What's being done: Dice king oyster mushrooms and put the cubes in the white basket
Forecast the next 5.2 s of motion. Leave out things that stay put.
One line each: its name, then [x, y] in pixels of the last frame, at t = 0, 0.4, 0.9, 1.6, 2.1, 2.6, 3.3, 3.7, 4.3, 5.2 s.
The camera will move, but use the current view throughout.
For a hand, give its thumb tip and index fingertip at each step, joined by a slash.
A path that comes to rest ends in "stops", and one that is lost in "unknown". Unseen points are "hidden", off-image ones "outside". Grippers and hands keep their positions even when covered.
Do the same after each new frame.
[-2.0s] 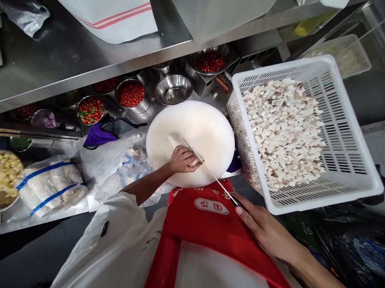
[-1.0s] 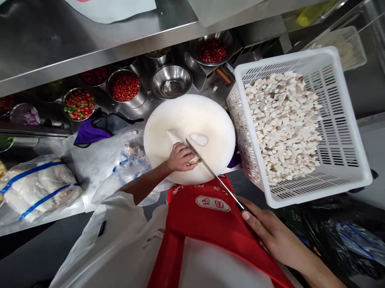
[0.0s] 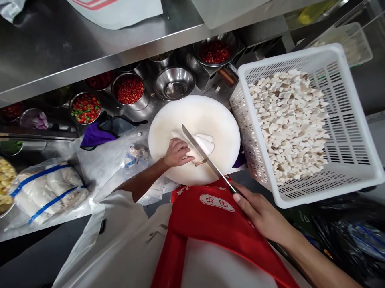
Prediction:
steel cleaver with black handle: [203, 155] [201, 158] [189, 146] [194, 145] [196, 157] [186, 146] [189, 147] [235, 147] [208, 160] [199, 161]
king oyster mushroom: [187, 147] [186, 147] [185, 145] [186, 147] [187, 148] [185, 148] [188, 148] [198, 145] [178, 150] [184, 156]
left hand: [193, 159]/[188, 152] [194, 159]/[190, 151] [193, 159]/[188, 152] [188, 158]/[185, 152] [189, 157]/[187, 152] [189, 158]/[187, 153] [185, 155]/[186, 148] [187, 151]/[202, 136] [166, 158]/[178, 145] [180, 164]/[188, 149]
right hand: [235, 195]/[223, 180] [229, 195]/[220, 183] [209, 171]/[203, 165] [217, 174]/[210, 168] [220, 190]/[213, 180] [201, 170]/[199, 166] [207, 177]/[204, 162] [245, 191]/[241, 172] [228, 195]/[222, 177] [220, 189]/[212, 174]

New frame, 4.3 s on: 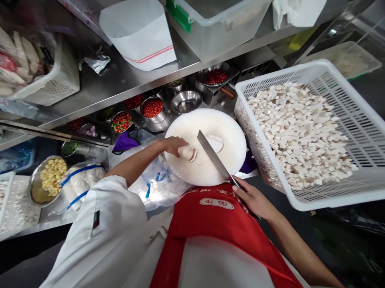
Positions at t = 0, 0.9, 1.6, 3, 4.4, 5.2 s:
steel cleaver with black handle: [214, 157] [206, 158] [194, 151] [186, 147] [183, 145] [185, 151]
left hand: [178, 158]/[188, 147] [190, 164]/[197, 150] [191, 161]/[189, 152] [191, 161]/[188, 153] [189, 159]/[186, 154] [187, 161]/[185, 157]
right hand: [233, 186]/[229, 175] [225, 182]/[219, 172] [213, 173]/[207, 167] [202, 174]/[197, 160] [198, 166]/[198, 165] [202, 177]/[201, 175]

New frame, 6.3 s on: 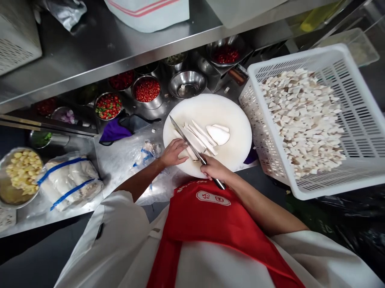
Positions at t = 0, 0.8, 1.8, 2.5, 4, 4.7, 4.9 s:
steel cleaver with black handle: [186, 140] [269, 135] [204, 147] [208, 152] [200, 160] [204, 148] [203, 155]
king oyster mushroom: [196, 142] [205, 135] stops
small oval mushroom slices: [218, 134] [222, 136] [196, 153] [195, 156] [194, 160] [200, 154] [197, 156]
left hand: [189, 157]/[189, 146] [220, 140]/[228, 130] [199, 161]/[193, 149] [197, 160]/[196, 156] [194, 162]/[195, 161] [199, 164]/[200, 161] [196, 157]/[200, 153]
right hand: [202, 171]/[194, 157] [261, 182]/[263, 179] [223, 174]/[212, 162] [229, 178]/[221, 171] [224, 187]/[220, 186] [229, 191]/[217, 168] [228, 193]/[215, 173]

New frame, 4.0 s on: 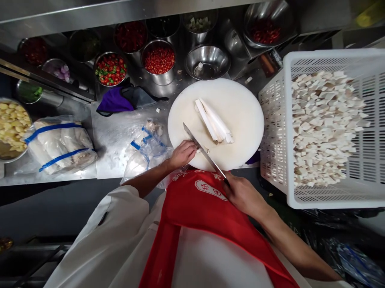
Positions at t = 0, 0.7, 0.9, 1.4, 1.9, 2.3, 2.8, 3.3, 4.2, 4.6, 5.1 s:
steel cleaver with black handle: [203, 150] [212, 139] [209, 146] [211, 172] [250, 187] [258, 155] [264, 133] [263, 122] [246, 124] [244, 123] [236, 122]
king oyster mushroom: [214, 122] [214, 122] [214, 122] [215, 132] [213, 132] [220, 131] [226, 121] [218, 120] [226, 122] [225, 124] [220, 124]
small oval mushroom slices: [196, 149] [206, 146] [207, 149] hidden hidden hidden hidden hidden hidden hidden hidden
left hand: [196, 151]/[197, 151] [202, 155]/[203, 152] [202, 148]/[208, 144] [208, 140]/[216, 134] [198, 143]/[224, 130] [217, 143]/[232, 119] [228, 140]/[230, 113] [228, 146]/[224, 147] [229, 136]/[223, 104] [225, 139]/[227, 107] [220, 139]/[218, 109]
right hand: [223, 182]/[218, 180] [228, 188]/[221, 163] [226, 189]/[217, 167] [237, 214]/[223, 196] [260, 243]/[258, 221] [258, 197]/[258, 178] [265, 170]/[262, 151] [266, 158]/[263, 141] [251, 163]/[247, 144] [248, 164]/[246, 144] [243, 160]/[241, 141]

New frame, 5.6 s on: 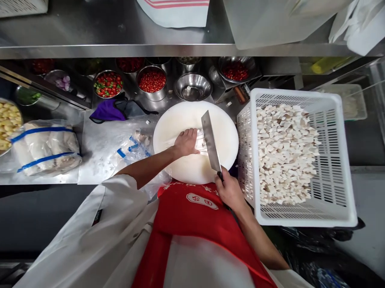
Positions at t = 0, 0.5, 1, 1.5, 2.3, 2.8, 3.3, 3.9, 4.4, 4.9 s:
steel cleaver with black handle: [211, 142] [208, 135] [210, 148] [208, 135] [203, 131] [197, 141] [201, 134] [191, 136] [192, 144] [191, 131]
king oyster mushroom: [199, 142] [198, 142] [197, 144] [195, 142] [194, 143] [191, 142] [192, 142] [191, 141] [186, 142] [185, 142]
left hand: [199, 153]/[196, 130] [199, 153]/[198, 128] [197, 153]/[196, 131] [195, 155]/[193, 129] [192, 153]/[191, 130] [190, 151]/[189, 134] [190, 152]/[188, 133] [187, 151]/[186, 134] [185, 152]/[180, 134] [184, 153]/[179, 133]
right hand: [218, 178]/[216, 168] [211, 166]/[210, 159] [214, 179]/[212, 171] [209, 172]/[209, 168] [205, 165]/[205, 162] [202, 172]/[202, 168] [203, 168]/[203, 165] [197, 165]/[198, 158] [199, 176]/[198, 168] [196, 163]/[196, 158]

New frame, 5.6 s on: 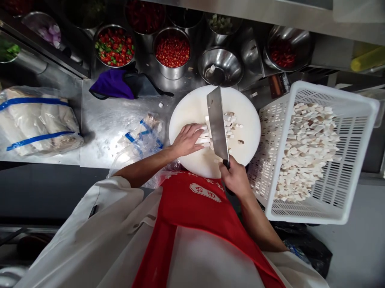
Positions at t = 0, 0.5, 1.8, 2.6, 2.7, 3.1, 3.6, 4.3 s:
steel cleaver with black handle: [217, 125] [210, 137] [206, 134] [203, 141] [201, 138] [199, 126] [187, 126] [185, 132]
king oyster mushroom: [205, 134] [218, 128] [217, 128] [213, 131] [213, 130] [212, 131] [212, 132] [210, 133]
left hand: [202, 146]/[203, 132] [204, 144]/[203, 140] [198, 146]/[196, 144] [196, 146]/[194, 144] [196, 146]/[195, 144] [191, 144]/[190, 144] [190, 149]/[191, 149] [186, 149]/[186, 148]
right hand: [220, 162]/[218, 157] [219, 171]/[217, 164] [221, 173]/[216, 163] [216, 174]/[211, 166] [212, 170]/[209, 164] [211, 164]/[207, 156] [201, 160]/[198, 154] [200, 164]/[197, 159]

